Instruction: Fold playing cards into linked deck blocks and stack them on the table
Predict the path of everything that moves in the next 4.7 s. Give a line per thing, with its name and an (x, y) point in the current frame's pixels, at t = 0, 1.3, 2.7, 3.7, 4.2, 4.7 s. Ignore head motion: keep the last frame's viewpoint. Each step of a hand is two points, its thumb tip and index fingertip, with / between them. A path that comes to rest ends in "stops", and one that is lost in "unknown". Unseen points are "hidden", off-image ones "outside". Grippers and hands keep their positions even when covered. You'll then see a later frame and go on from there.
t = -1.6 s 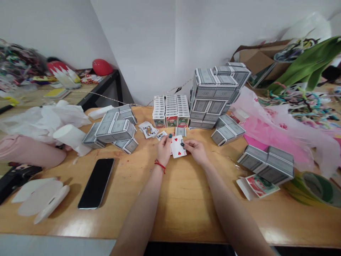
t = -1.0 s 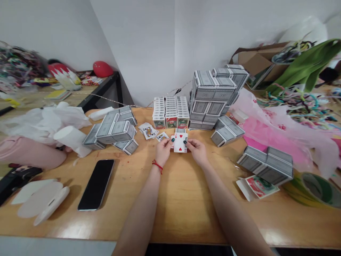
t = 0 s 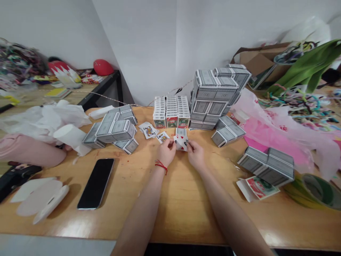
right hand: (187, 145)/(183, 143) (188, 145)/(184, 143) (184, 147)/(181, 144) (183, 148)/(183, 151) (188, 143)/(186, 145) (182, 149)/(180, 146)

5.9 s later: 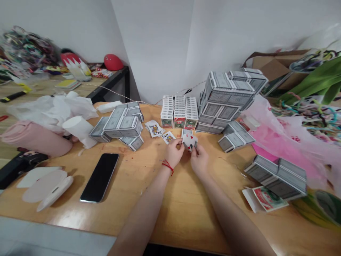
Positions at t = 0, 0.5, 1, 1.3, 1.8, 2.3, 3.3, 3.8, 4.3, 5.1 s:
pair of playing cards with red hearts: (189, 142) (188, 142) (184, 143) (191, 139) (192, 142) (190, 145) (186, 148) (187, 149) (189, 150) (187, 142)
left hand: (182, 145)/(184, 141) (183, 146)/(182, 139) (181, 144)/(177, 136) (184, 144)/(183, 137) (186, 144)/(189, 143) (185, 146)/(185, 147) (182, 144)/(181, 145) (181, 141)/(180, 146) (186, 143)/(182, 152) (182, 141)/(181, 135)
right hand: (193, 148)/(189, 147) (193, 147)/(190, 145) (186, 151)/(183, 150) (191, 146)/(189, 143) (191, 147)/(190, 145) (191, 145)/(190, 147) (189, 145)/(188, 150) (188, 146)/(188, 154) (194, 143)/(195, 154) (192, 144)/(192, 138)

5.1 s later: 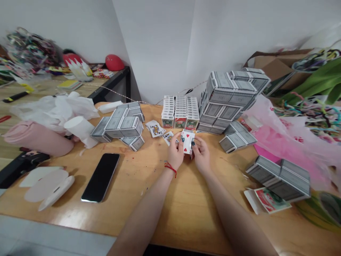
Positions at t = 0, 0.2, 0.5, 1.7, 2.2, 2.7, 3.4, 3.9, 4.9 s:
pair of playing cards with red hearts: (188, 142) (188, 142) (188, 143) (187, 145) (187, 145) (187, 146) (189, 148) (190, 149) (186, 151)
left hand: (183, 142)/(182, 135) (182, 142)/(181, 135) (182, 141)/(180, 137) (181, 142)/(179, 138) (181, 141)/(178, 138) (183, 144)/(184, 140) (184, 144)/(184, 142) (184, 145)/(185, 144) (182, 144)/(185, 145)
right hand: (193, 145)/(193, 138) (193, 145)/(195, 139) (193, 144)/(194, 140) (192, 145)/(193, 141) (191, 145)/(192, 141) (193, 145)/(193, 142) (193, 145)/(193, 142) (194, 146)/(193, 143) (194, 148)/(191, 145)

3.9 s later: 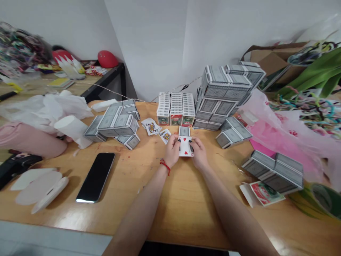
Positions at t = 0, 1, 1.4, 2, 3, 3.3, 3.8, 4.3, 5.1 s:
pair of playing cards with red hearts: (186, 146) (182, 149) (180, 148) (181, 147) (183, 149) (181, 149) (178, 148) (185, 144) (182, 143)
right hand: (190, 143)/(189, 140) (190, 145)/(187, 142) (186, 143)/(184, 139) (186, 143)/(186, 142) (184, 145)/(184, 146) (184, 147)/(183, 146) (184, 149)/(180, 145) (190, 146)/(185, 143) (191, 146)/(185, 143)

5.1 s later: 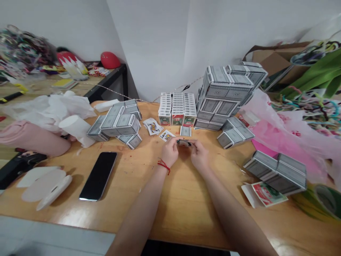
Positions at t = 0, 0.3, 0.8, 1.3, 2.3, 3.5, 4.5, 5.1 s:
pair of playing cards with red hearts: (184, 143) (186, 143) (187, 143) (186, 142) (185, 148) (183, 146) (184, 149) (182, 152)
left hand: (175, 144)/(183, 139) (183, 143)/(185, 143) (182, 142)/(182, 142) (182, 142)/(180, 136) (182, 143)/(181, 143) (177, 142)/(180, 141) (179, 145)/(181, 143) (179, 142)/(180, 145)

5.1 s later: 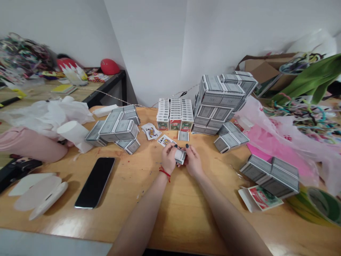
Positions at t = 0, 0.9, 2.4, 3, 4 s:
pair of playing cards with red hearts: (180, 156) (181, 152) (184, 153) stops

